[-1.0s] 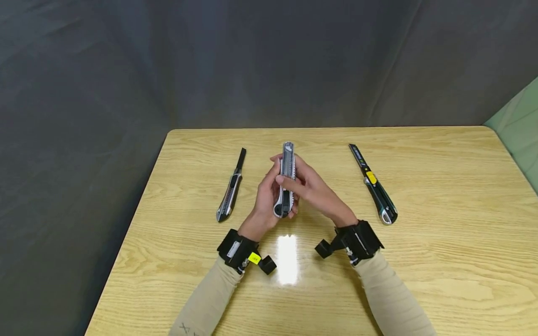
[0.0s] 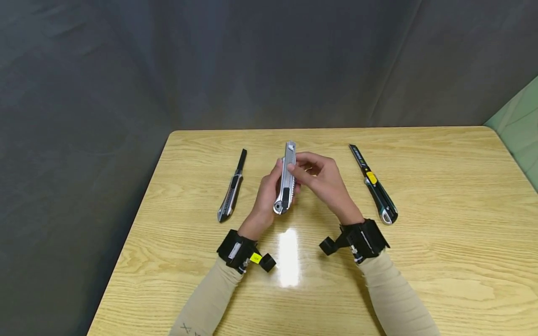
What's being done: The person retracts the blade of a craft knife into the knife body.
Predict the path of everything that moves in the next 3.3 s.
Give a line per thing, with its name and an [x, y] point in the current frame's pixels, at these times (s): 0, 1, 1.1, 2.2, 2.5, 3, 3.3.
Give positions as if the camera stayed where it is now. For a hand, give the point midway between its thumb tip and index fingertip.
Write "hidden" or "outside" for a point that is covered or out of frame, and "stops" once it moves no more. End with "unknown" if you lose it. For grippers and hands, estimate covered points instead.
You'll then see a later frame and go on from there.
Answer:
silver craft knife: [287, 178] [290, 184] [289, 186] [289, 192] stops
left hand: [295, 165] [293, 178] [292, 178] [291, 185] [292, 186] [292, 186] [290, 181]
right hand: [295, 163] [298, 169] [297, 172] [299, 181] [299, 182] [301, 182] [314, 173]

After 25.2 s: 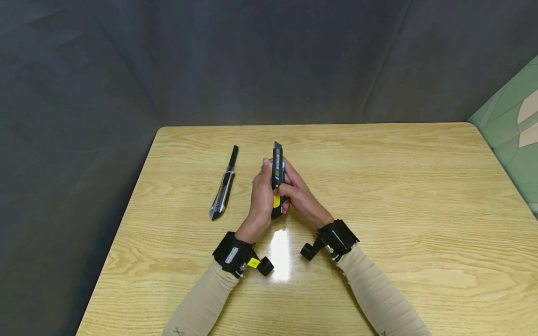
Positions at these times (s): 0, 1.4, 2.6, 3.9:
right hand: [279, 174] [279, 173] [279, 176] [290, 165]

